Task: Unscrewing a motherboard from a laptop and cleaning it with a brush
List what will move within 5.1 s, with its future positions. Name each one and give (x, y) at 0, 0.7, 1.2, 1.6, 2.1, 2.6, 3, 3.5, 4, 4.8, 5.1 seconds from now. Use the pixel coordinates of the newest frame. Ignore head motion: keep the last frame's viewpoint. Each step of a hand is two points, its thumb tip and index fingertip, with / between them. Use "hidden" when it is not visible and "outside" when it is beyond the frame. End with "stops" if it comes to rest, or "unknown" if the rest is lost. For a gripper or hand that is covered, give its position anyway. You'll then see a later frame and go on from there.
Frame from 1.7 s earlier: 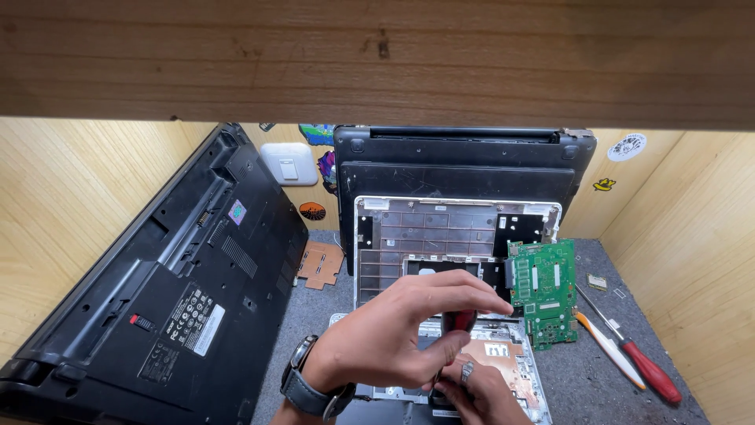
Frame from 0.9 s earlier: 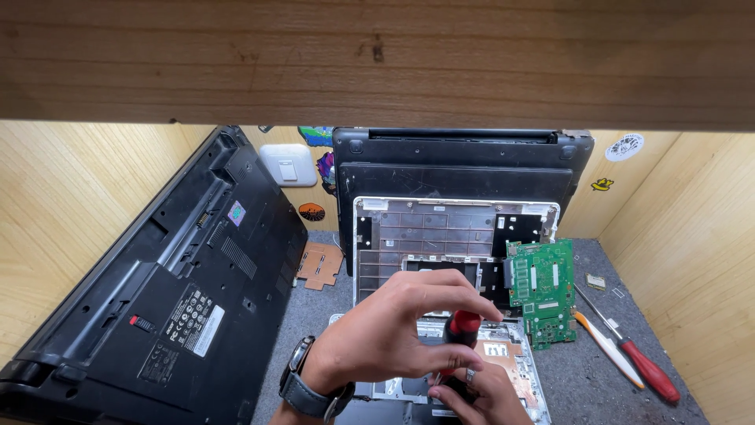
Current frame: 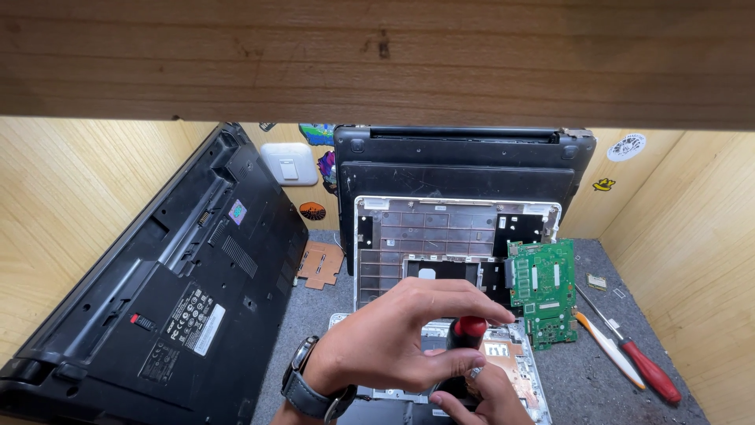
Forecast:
red and black screwdriver: (461, 345) (452, 343) (462, 344) (459, 345) (474, 348) (471, 344) (443, 343) (448, 343) (439, 336) (391, 295) (398, 293)
left hand: (478, 351)/(512, 325) (484, 359)/(514, 328) (489, 360)/(516, 326) (487, 362)/(514, 328) (487, 364)/(516, 324) (494, 370)/(505, 326) (489, 367)/(507, 331) (494, 351)/(514, 333) (474, 317)/(498, 309) (427, 284)/(437, 300) (433, 282)/(443, 297)
right hand: (432, 392)/(426, 357) (433, 390)/(431, 363) (432, 392)/(430, 357) (434, 393)/(429, 351) (435, 390)/(430, 360) (437, 387)/(430, 382) (435, 386)/(443, 380) (434, 392)/(434, 387) (429, 392)/(428, 371) (552, 351)/(556, 349) (528, 332)/(531, 339)

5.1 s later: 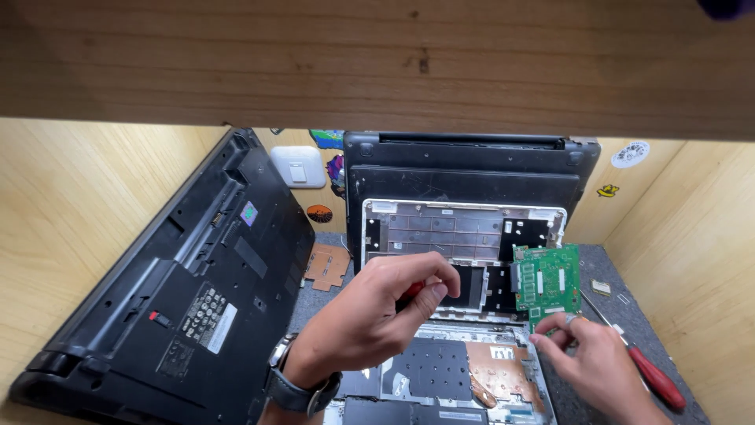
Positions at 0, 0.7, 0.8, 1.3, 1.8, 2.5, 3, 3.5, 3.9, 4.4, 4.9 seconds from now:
red and black screwdriver: (408, 295) (393, 271) (393, 272) (394, 271) (392, 267) (391, 267) (391, 269) (387, 283) (387, 277) (406, 285) (394, 276)
left hand: (443, 285)/(452, 300) (413, 243)/(422, 259) (414, 244)/(422, 259) (416, 243)/(422, 260) (414, 240)/(421, 255) (412, 239)/(417, 254) (403, 249)/(428, 247) (396, 266)/(425, 248) (421, 272)/(421, 235) (409, 273)/(438, 246) (423, 274)/(433, 253)
right hand: (533, 337)/(536, 344) (383, 317)/(392, 327) (387, 318)/(392, 325) (385, 317)/(384, 328) (382, 317)/(384, 333) (385, 316)/(383, 335) (382, 314)/(384, 333) (384, 313)/(380, 330) (379, 319)/(389, 329) (394, 323)/(385, 334) (368, 327)/(385, 324)

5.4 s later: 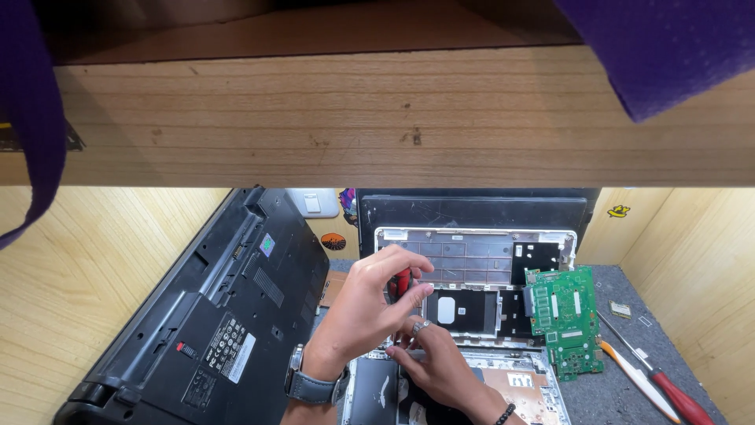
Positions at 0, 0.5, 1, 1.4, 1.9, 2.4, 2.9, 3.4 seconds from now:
left hand: (429, 286)/(433, 275) (431, 284)/(429, 286) (431, 284)/(427, 286) (430, 286)/(427, 285) (430, 285)/(429, 283) (433, 287)/(431, 284) (435, 287)/(431, 286) (417, 265)/(427, 270)
right hand: (388, 347)/(386, 338) (384, 351)/(383, 337) (401, 350)/(384, 337) (388, 351)/(390, 338) (393, 351)/(395, 337) (396, 347)/(388, 331) (392, 346)/(400, 343) (409, 342)/(394, 334)

